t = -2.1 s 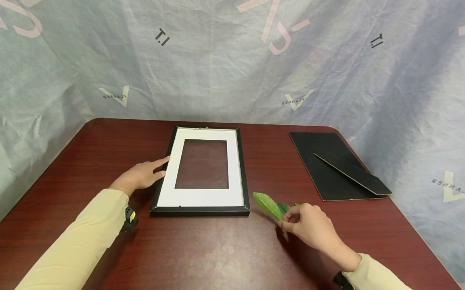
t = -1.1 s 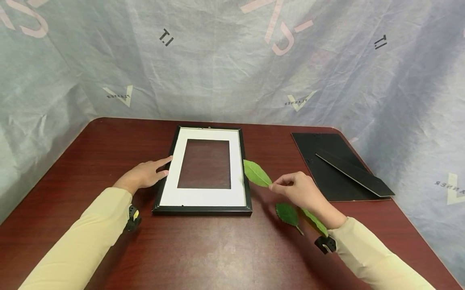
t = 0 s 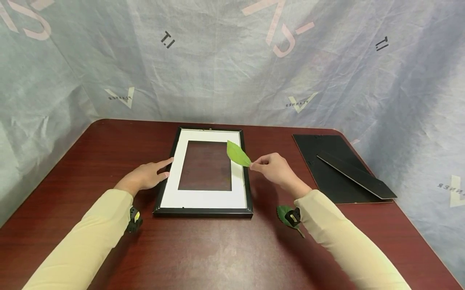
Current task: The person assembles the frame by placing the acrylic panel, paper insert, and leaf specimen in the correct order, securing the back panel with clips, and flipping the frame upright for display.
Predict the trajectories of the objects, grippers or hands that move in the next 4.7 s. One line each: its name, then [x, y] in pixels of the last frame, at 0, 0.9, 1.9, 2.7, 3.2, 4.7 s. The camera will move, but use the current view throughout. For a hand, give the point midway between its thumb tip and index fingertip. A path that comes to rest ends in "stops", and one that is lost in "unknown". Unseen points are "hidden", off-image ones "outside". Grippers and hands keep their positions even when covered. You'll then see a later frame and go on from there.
light green oval leaf: [238, 154] [210, 154] [197, 157] stops
right hand: [254, 168] [226, 164] [214, 165] [203, 163] [203, 160] [241, 156]

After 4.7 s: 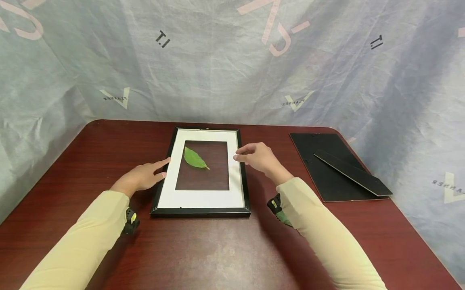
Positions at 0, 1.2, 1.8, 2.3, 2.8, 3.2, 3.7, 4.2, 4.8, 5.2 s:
dark green round leaf: [285, 218] [285, 218] [285, 218] [285, 218] [285, 218] [286, 214] [284, 215] [282, 208] [274, 190] [269, 179]
right hand: [238, 155] [275, 175] [292, 194] [296, 209] [300, 222] [298, 228] [298, 231] [299, 222] [289, 202] [284, 190]

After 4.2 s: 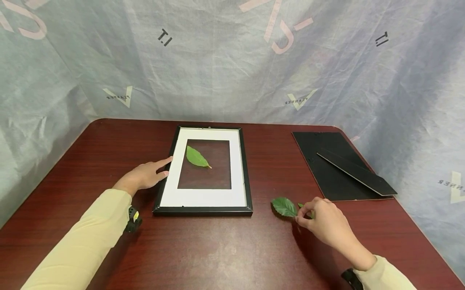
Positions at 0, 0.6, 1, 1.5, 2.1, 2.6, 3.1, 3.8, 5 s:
dark green round leaf: [284, 207] [276, 188] [271, 177] [264, 168] [249, 156] [233, 151] [220, 148] [216, 149] [212, 151]
right hand: [301, 222] [292, 201] [286, 190] [280, 180] [263, 166] [246, 160] [234, 157] [228, 154] [226, 155]

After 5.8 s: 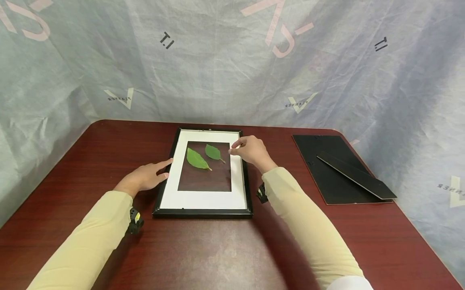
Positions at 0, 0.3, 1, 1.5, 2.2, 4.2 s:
right hand: [233, 150] [239, 151] [249, 153] [260, 155] [279, 160] [332, 210]

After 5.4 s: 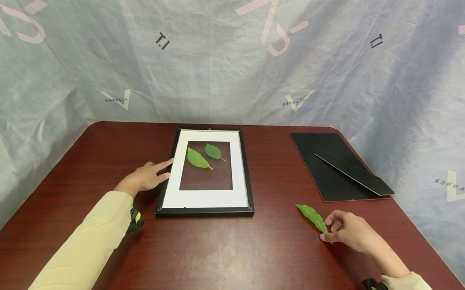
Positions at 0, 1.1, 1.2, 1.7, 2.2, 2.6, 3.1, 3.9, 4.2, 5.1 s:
long wavy-edged green leaf: [312, 217] [309, 207] [308, 205] [300, 188] [284, 175] [270, 167] [249, 159] [224, 160] [219, 160] [219, 166]
right hand: [326, 232] [328, 226] [327, 224] [316, 208] [301, 194] [288, 184] [269, 175] [239, 173] [235, 174] [231, 182]

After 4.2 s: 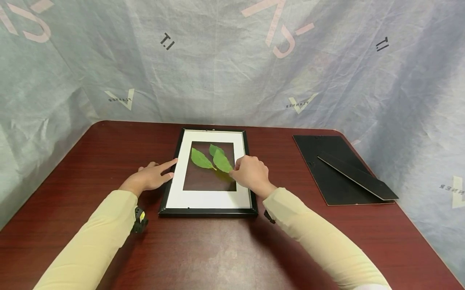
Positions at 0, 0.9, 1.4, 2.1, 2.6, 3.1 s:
right hand: [237, 175] [234, 184] [234, 186] [242, 174] [255, 167] [271, 163]

